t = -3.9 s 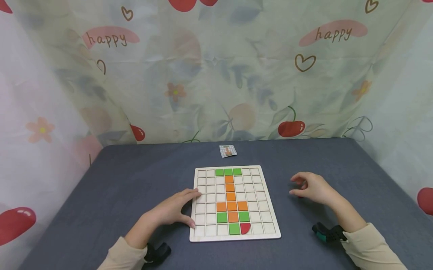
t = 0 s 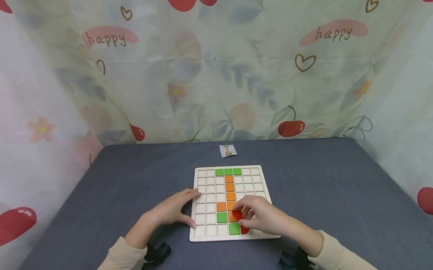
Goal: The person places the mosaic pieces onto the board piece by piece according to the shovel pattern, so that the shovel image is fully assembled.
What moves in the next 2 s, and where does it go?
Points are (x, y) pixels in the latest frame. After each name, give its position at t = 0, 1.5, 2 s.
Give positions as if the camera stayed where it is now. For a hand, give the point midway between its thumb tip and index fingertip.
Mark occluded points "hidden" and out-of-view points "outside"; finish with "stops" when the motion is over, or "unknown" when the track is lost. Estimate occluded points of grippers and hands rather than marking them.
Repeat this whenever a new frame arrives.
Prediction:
red quarter-circle mosaic piece: (237, 215) (223, 229) (223, 229)
right hand: (236, 215) (221, 228) (221, 227)

